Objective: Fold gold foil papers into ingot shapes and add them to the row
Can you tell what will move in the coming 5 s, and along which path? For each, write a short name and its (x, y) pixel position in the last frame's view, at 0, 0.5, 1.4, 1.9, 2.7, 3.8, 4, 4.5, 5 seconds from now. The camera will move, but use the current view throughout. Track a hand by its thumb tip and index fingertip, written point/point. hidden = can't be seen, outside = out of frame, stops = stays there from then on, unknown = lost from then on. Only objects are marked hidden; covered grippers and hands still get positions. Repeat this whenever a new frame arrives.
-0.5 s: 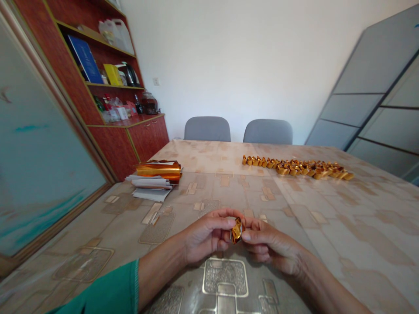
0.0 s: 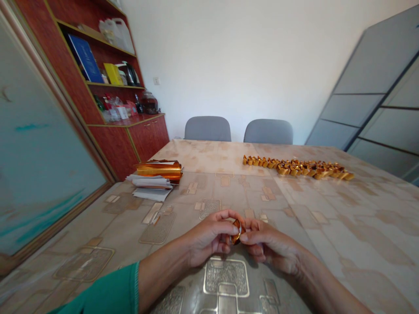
gold foil ingot: (236, 231) (241, 226) (234, 213) (233, 221) (232, 218) (240, 215) (251, 214) (271, 191) (276, 171)
left hand: (242, 231)/(243, 224) (243, 245)/(247, 220) (242, 226)/(237, 209) (239, 233)/(237, 215) (241, 232)/(241, 219) (249, 226)/(243, 218) (262, 225)/(256, 219) (249, 228)/(256, 206) (150, 181)/(162, 176)
right hand: (240, 242)/(240, 236) (247, 236)/(241, 229) (238, 227)/(236, 218) (241, 231)/(240, 218) (242, 229)/(233, 222) (248, 222)/(244, 225) (259, 219)/(258, 224) (276, 193)/(273, 196) (278, 172)/(279, 174)

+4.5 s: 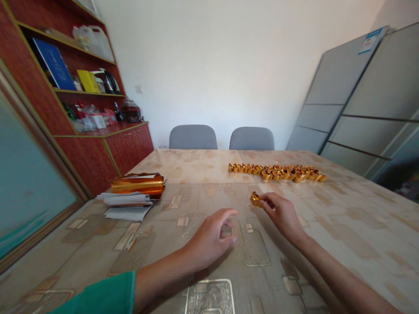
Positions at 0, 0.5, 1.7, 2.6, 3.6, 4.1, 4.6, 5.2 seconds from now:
gold foil ingot: (255, 199) (260, 177) hidden hidden hidden hidden hidden hidden
gold foil sheet with white back: (138, 181) (138, 181) (152, 174) (236, 213) (234, 275) (233, 263) (232, 258) (234, 258)
left hand: (233, 242)/(240, 217) (124, 200)/(139, 193) (151, 165)/(150, 168) (226, 204)/(226, 205) (204, 292)/(208, 293) (205, 267)/(209, 261) (208, 261)/(214, 250) (210, 260)/(216, 250)
right hand: (260, 201)/(257, 204) (261, 179)/(263, 180) (214, 200)/(215, 186) (244, 214)/(240, 205) (264, 297)/(249, 290) (255, 260)/(254, 274) (250, 250)/(255, 262) (251, 250)/(257, 260)

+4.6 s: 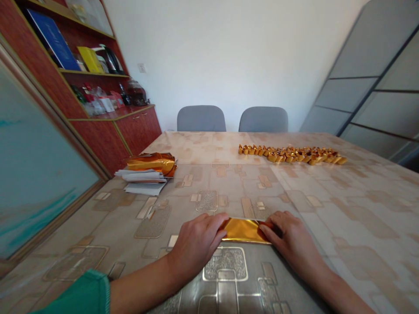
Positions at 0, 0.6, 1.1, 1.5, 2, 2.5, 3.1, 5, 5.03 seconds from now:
gold foil sheet with white back: (244, 230) (245, 231) (246, 230) (246, 231) (243, 231) (237, 239) hidden (230, 218) (230, 218)
left hand: (221, 232)/(227, 223) (223, 231)/(228, 223) (245, 251)/(253, 245) (245, 251)/(252, 243) (241, 251)/(251, 243) (233, 255)/(239, 251) (227, 250)/(231, 247) (225, 235)/(230, 230) (225, 237)/(230, 231)
right hand: (262, 225)/(266, 235) (262, 224)/(267, 233) (260, 223)/(266, 232) (262, 223)/(265, 226) (257, 226)/(254, 230) (243, 225)/(239, 230) (169, 163)/(161, 156) (278, 212)/(267, 210) (278, 212)/(267, 210)

